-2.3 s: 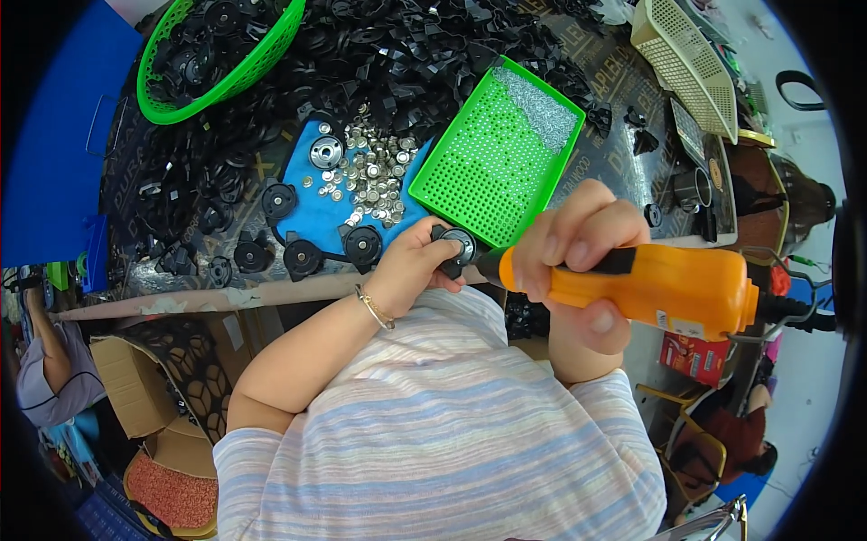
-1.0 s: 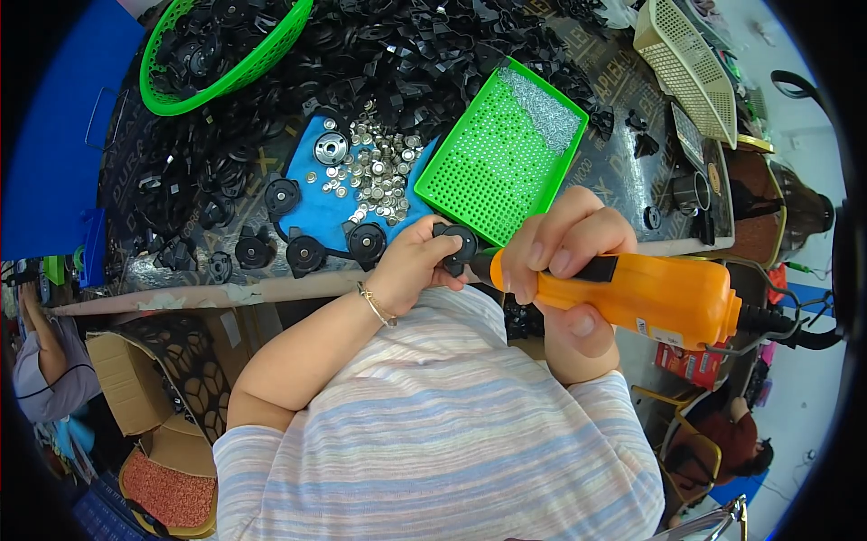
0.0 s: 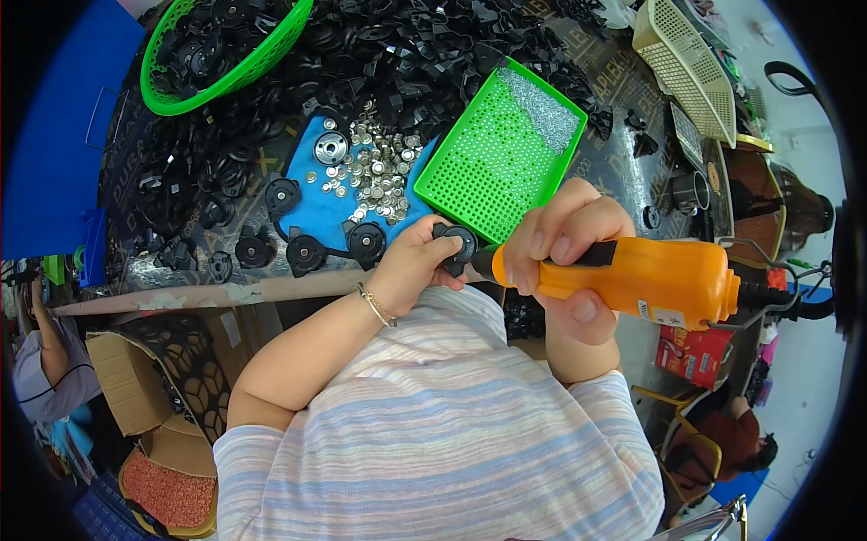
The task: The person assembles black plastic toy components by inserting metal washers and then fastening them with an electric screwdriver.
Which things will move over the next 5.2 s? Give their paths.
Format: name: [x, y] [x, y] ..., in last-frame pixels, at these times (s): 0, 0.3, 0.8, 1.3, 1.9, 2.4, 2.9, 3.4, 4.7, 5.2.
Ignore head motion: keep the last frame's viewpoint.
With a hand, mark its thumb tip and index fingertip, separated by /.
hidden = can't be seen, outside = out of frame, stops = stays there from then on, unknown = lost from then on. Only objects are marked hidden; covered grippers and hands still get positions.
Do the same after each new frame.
orange electric screwdriver: [623, 276] [611, 284] [657, 271] [628, 250] [605, 250] [640, 244] [650, 213] [640, 206] [632, 178] [662, 206]
round black plastic component: [282, 196] [282, 196] [282, 196] [282, 196] [282, 196] [282, 196] [282, 196] [282, 196] [449, 251] [453, 243]
right hand: [565, 300]/[563, 246] [535, 320]/[540, 259] [635, 317]/[616, 249] [579, 281]/[574, 217] [519, 279]/[527, 218] [586, 280]/[569, 213] [641, 234]/[615, 176] [635, 213]/[621, 166] [597, 158]/[611, 148] [643, 196]/[644, 166]

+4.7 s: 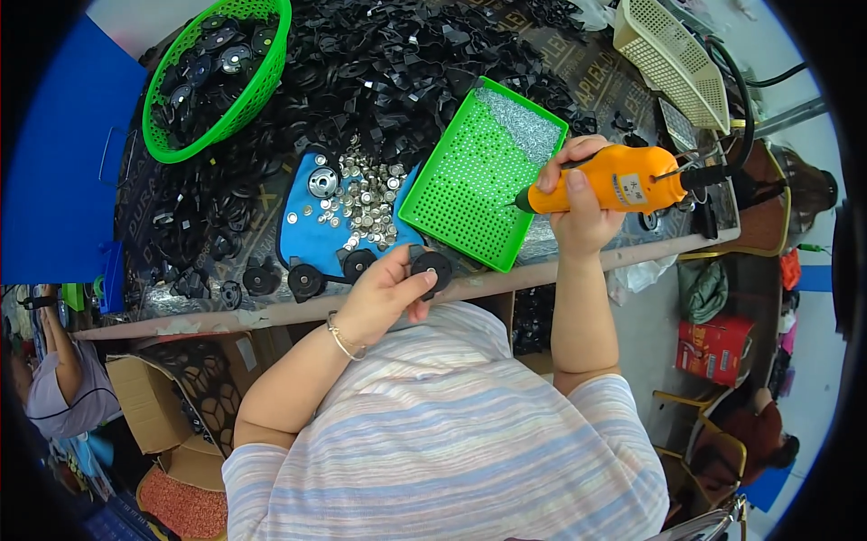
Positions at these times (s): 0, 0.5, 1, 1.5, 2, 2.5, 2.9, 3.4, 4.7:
orange electric screwdriver: [604, 183] [630, 207] [588, 259] [586, 249] [596, 186] [607, 187] [585, 257] [564, 254] [602, 191]
right hand: [566, 167]/[580, 155] [607, 200]/[608, 169] [521, 278]/[533, 233] [545, 281]/[535, 229] [556, 180]/[563, 157] [566, 178]/[573, 154] [550, 285]/[539, 224] [498, 277]/[508, 230] [558, 182]/[571, 162]

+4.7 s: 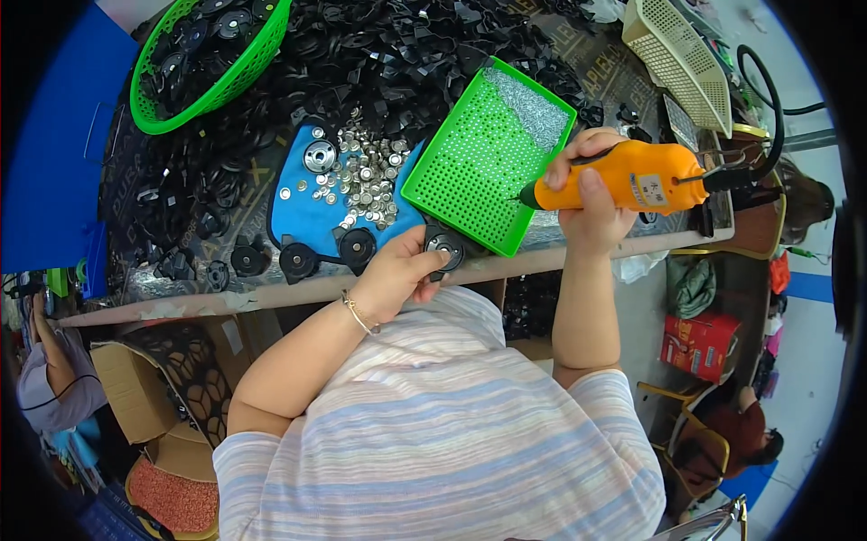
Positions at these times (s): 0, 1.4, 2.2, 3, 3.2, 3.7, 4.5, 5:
orange electric screwdriver: [619, 180] [596, 276] [636, 254] [635, 206] [633, 188] [621, 182] [652, 227] [599, 263]
round black plastic component: [356, 248] [356, 248] [356, 248] [356, 248] [358, 249] [423, 264] [438, 245] [438, 250]
left hand: [446, 255]/[445, 251] [456, 288]/[453, 240] [455, 282]/[448, 237] [361, 248]/[337, 223] [364, 259]/[345, 241] [431, 265]/[419, 244] [444, 245]/[441, 238] [445, 249]/[440, 244]
right hand: [576, 166]/[589, 148] [538, 310]/[539, 249] [619, 296]/[595, 222] [636, 212]/[620, 166] [606, 173]/[615, 150] [589, 168]/[598, 150] [641, 232]/[626, 188] [517, 274]/[537, 232]

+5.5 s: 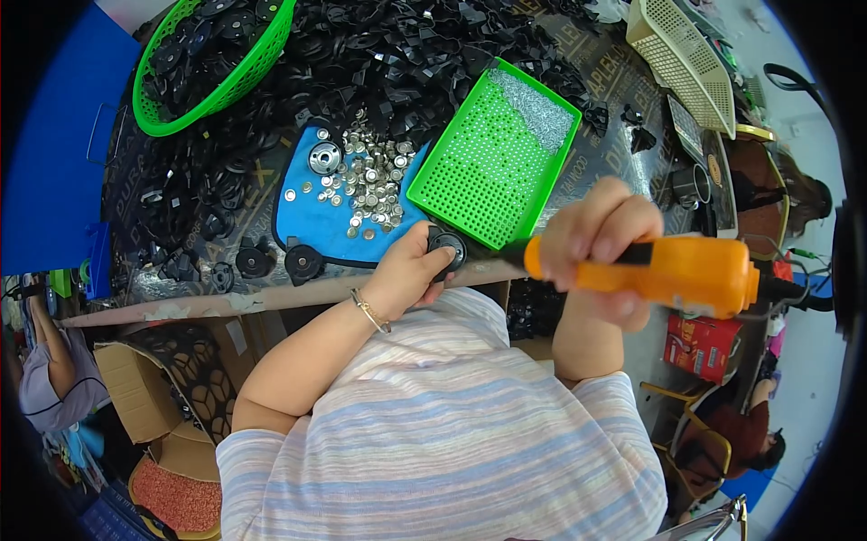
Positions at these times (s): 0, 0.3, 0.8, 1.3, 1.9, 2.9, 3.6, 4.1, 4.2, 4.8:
orange electric screwdriver: [642, 268] [630, 193] [616, 178] [625, 260] [586, 253] [628, 190] [644, 250] [584, 284] [581, 287] [644, 254]
round black plastic component: [444, 250] [445, 251] [446, 253] [447, 253] [446, 253] [443, 258] [447, 260] [445, 261] [446, 261] [386, 194]
right hand: [615, 297]/[602, 236] [596, 179]/[603, 156] [578, 167]/[589, 150] [595, 283]/[584, 221] [516, 282]/[514, 228] [598, 183]/[600, 159] [635, 272]/[615, 211] [510, 329]/[515, 269] [502, 330]/[509, 271] [648, 289]/[624, 229]

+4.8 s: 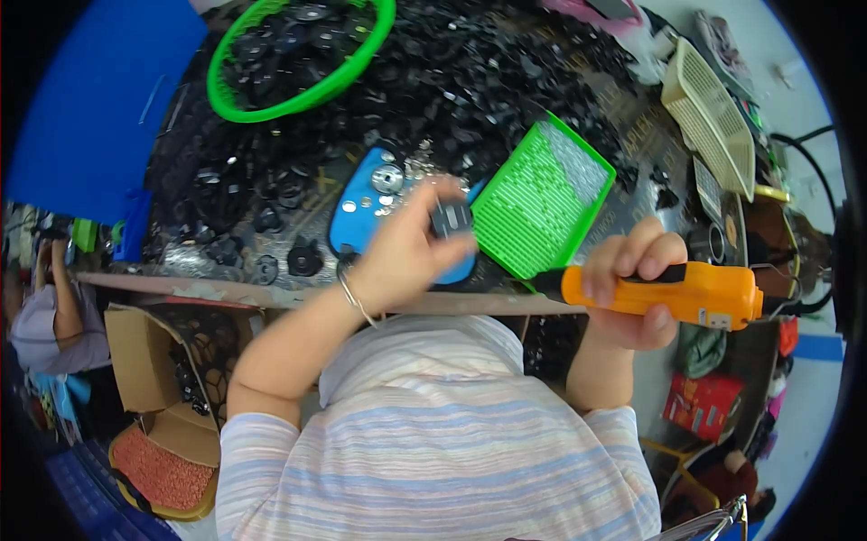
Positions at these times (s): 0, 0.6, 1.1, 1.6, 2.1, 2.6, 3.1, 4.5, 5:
orange electric screwdriver: [660, 291] [657, 261] [652, 245] [650, 239] [672, 267] [628, 306] [665, 299] [649, 244] [663, 285]
round black plastic component: [348, 265] [352, 267] [409, 275] [478, 284] [487, 278] [486, 281] stops
left hand: [466, 228]/[453, 183] [354, 269]/[337, 238] [410, 283]/[399, 260] [481, 290]/[484, 276] [490, 283]/[491, 277] [490, 284]/[489, 280] [490, 284]/[487, 282] stops
right hand: [661, 318]/[646, 270] [660, 269]/[651, 228] [628, 226]/[640, 214] [623, 221]/[635, 211] [660, 267]/[655, 235] [567, 306]/[587, 276] [642, 317]/[639, 268] [617, 229]/[629, 216] [655, 298]/[642, 250]

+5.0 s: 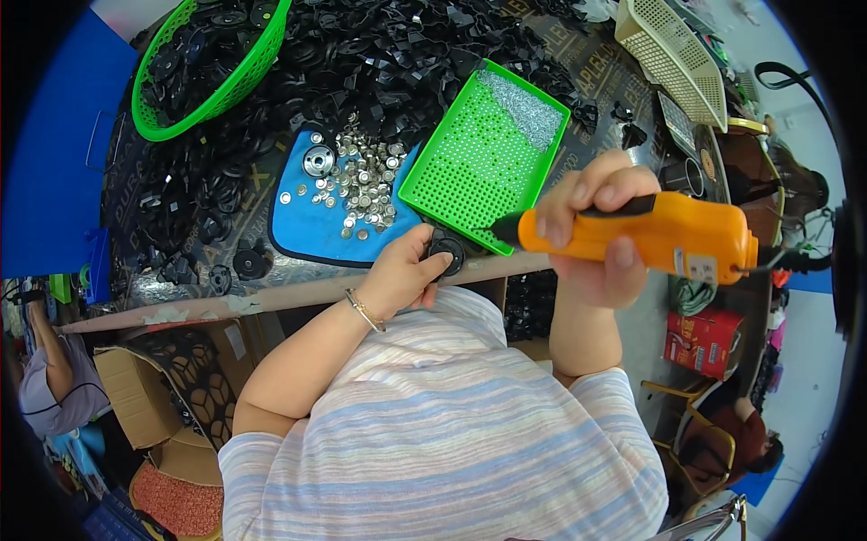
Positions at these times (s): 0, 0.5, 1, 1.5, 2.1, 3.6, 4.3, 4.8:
orange electric screwdriver: [637, 233] [594, 235] [593, 238] [578, 246] [623, 202] [585, 275] [637, 258] [667, 240]
left hand: [450, 257]/[443, 258] [452, 257]/[443, 258] [453, 257]/[443, 259] [451, 256]/[442, 258] [445, 261]/[447, 236] [453, 288]/[459, 241] [441, 276]/[442, 226] [245, 79]/[205, 39]
right hand: [628, 250]/[604, 192] [534, 255]/[538, 206] [532, 259]/[538, 209] [523, 275]/[519, 220] [587, 194]/[596, 171] [521, 307]/[524, 252] [633, 290]/[612, 224] [662, 241]/[656, 201]

